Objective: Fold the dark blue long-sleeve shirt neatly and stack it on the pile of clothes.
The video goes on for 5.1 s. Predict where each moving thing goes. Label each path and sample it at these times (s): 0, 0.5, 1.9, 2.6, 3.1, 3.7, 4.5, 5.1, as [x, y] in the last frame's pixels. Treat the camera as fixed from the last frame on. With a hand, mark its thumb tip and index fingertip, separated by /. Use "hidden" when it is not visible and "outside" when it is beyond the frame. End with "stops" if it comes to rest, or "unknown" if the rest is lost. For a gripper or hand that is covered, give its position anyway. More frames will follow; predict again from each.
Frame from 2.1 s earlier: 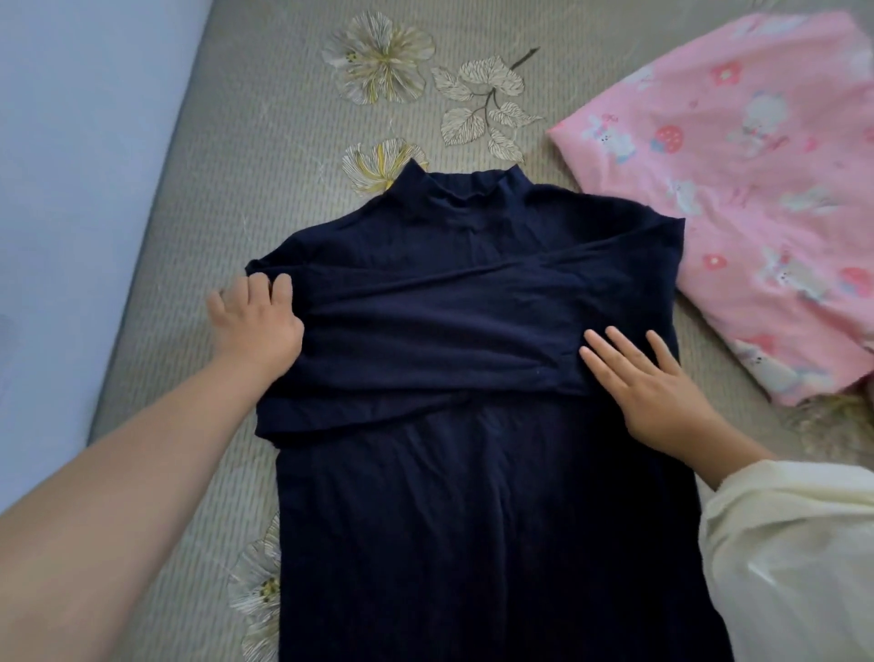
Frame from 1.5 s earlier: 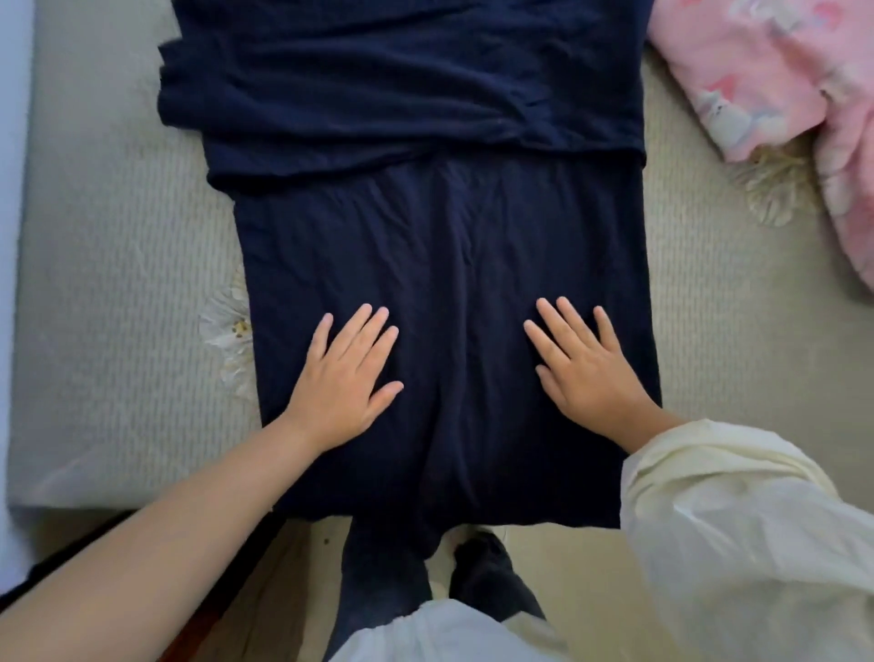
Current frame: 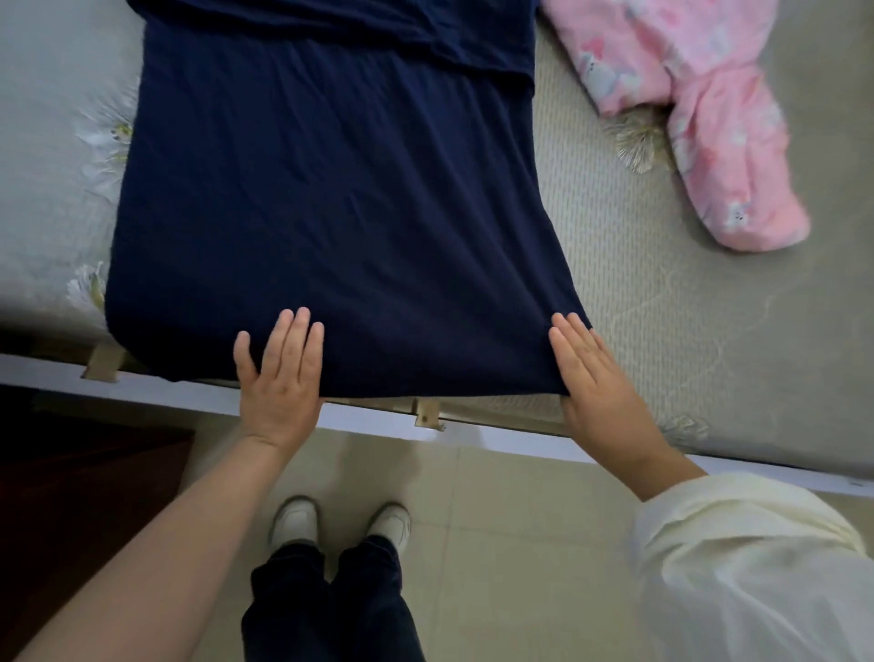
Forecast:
dark blue long-sleeve shirt: [341, 150] [329, 142] [335, 14] [339, 88] [348, 68] [467, 80] [369, 94] [376, 75]
left hand: [300, 365]/[308, 323] [65, 417]/[101, 346] outside [287, 46]/[273, 44] [433, 51]/[473, 41] outside [198, 35]/[258, 14] [274, 21]/[300, 54]
right hand: [588, 372]/[564, 331] [524, 419]/[497, 362] outside [436, 79]/[452, 89] [491, 176]/[517, 193] [632, 131]/[635, 123] [216, 199]/[298, 186] [322, 152]/[332, 160]

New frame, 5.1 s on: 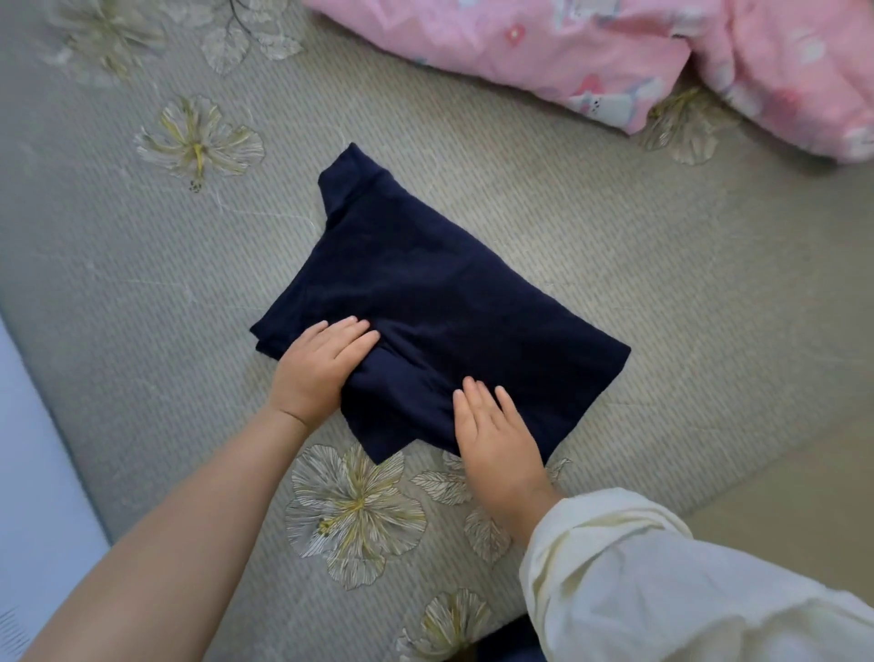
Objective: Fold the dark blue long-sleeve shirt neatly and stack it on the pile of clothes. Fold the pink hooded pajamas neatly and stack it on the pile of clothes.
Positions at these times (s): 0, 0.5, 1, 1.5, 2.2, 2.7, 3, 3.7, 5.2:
dark blue long-sleeve shirt: [437, 314] [832, 211] hidden hidden hidden hidden hidden hidden outside
left hand: [343, 361]/[362, 345] [787, 107]/[822, 58] unknown
right hand: [473, 437]/[461, 410] outside unknown

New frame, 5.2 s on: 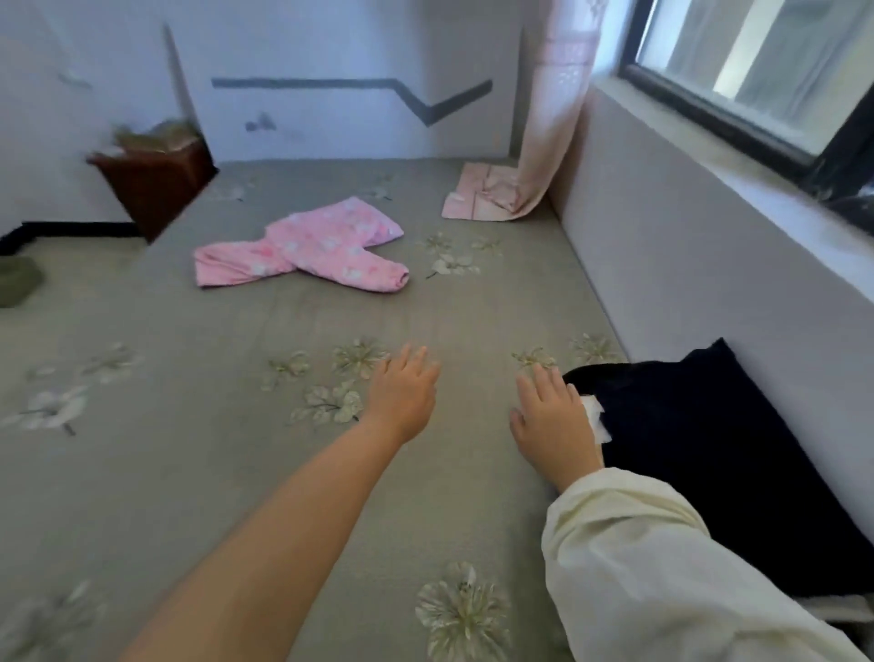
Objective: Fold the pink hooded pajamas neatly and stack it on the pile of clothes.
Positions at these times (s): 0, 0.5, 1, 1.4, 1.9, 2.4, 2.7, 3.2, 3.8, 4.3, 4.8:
pink hooded pajamas: [321, 243] [321, 243] [321, 243] [321, 243] [321, 243] [321, 243] [321, 243] [273, 252] [198, 330] outside outside
left hand: [433, 380]/[437, 351] outside outside outside [104, 356]/[111, 340] [167, 328]/[162, 314] [167, 324]/[160, 311] [167, 323]/[155, 309] [117, 384]/[115, 388] outside unknown
right hand: [522, 440]/[529, 401] outside outside outside/[11, 313] [151, 350]/[171, 332] [215, 320]/[228, 308] [231, 294]/[238, 289] [238, 298]/[242, 299] [184, 416]/[187, 415] [17, 398]/[29, 393] outside

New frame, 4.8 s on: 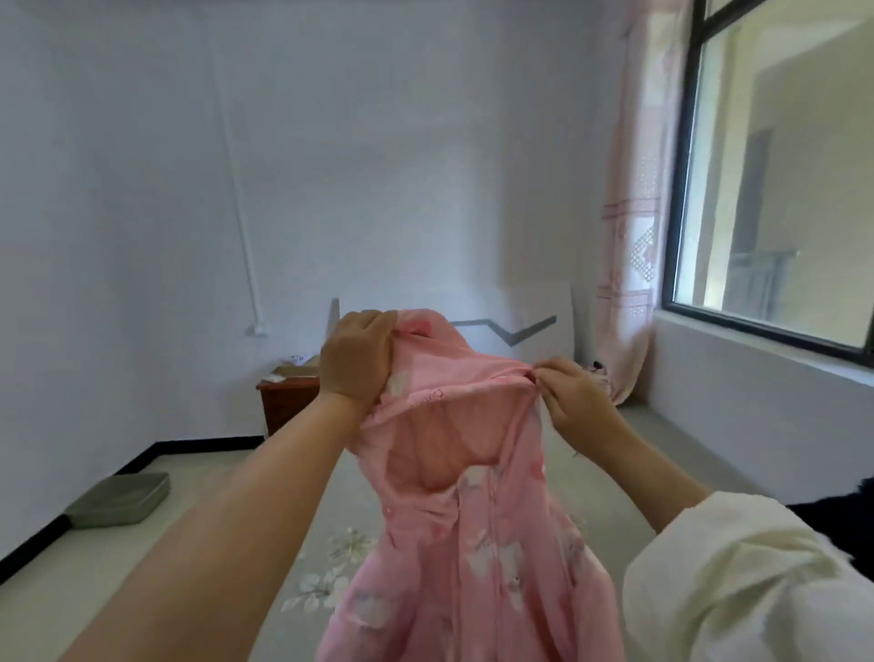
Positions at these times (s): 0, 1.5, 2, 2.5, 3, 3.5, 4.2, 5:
pink hooded pajamas: [471, 532] outside outside outside outside outside outside outside
left hand: [386, 333]/[390, 334] [460, 613]/[445, 602] [534, 626]/[517, 607] [435, 632]/[422, 632] [382, 610]/[357, 608] [462, 568]/[444, 558] [419, 568]/[407, 560] [483, 637]/[481, 642]
right hand: [541, 381]/[529, 380] [572, 579]/[566, 577] [629, 617]/[607, 577] [490, 574]/[497, 564] [467, 599]/[462, 587] [545, 540]/[542, 541] [507, 541]/[495, 546] [501, 599]/[503, 589]

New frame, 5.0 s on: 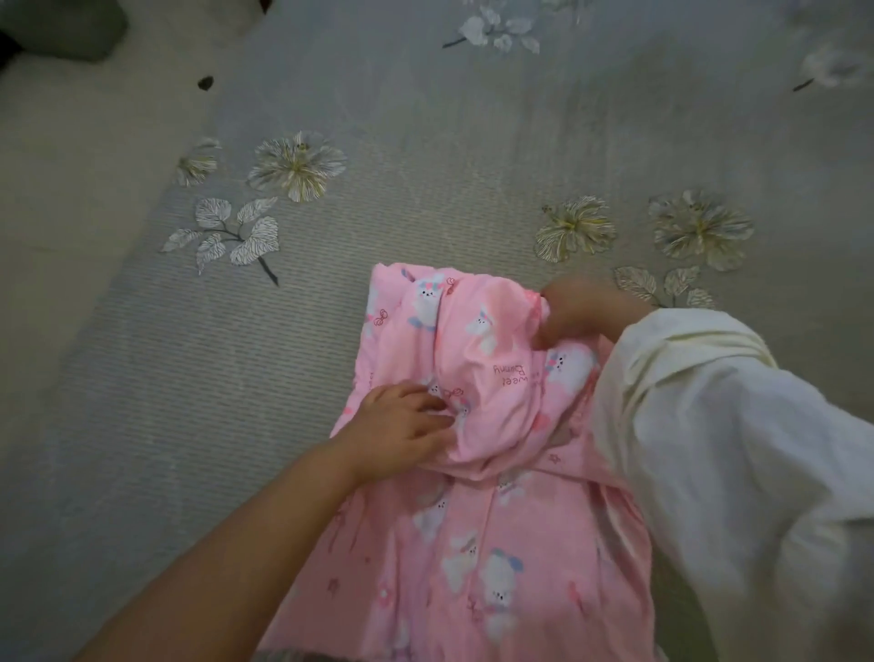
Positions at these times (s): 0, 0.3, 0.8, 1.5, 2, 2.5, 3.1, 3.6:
pink hooded pajamas: [478, 450] [506, 419] [488, 468] [488, 437] [701, 591] hidden outside outside
left hand: [457, 446]/[463, 407] [446, 505]/[456, 440] [400, 570]/[432, 471] [445, 507]/[447, 427] [664, 615]/[657, 537] unknown
right hand: [527, 348]/[538, 326] [588, 322]/[558, 295] [526, 587]/[500, 519] [530, 481]/[523, 462] outside/[791, 643] unknown

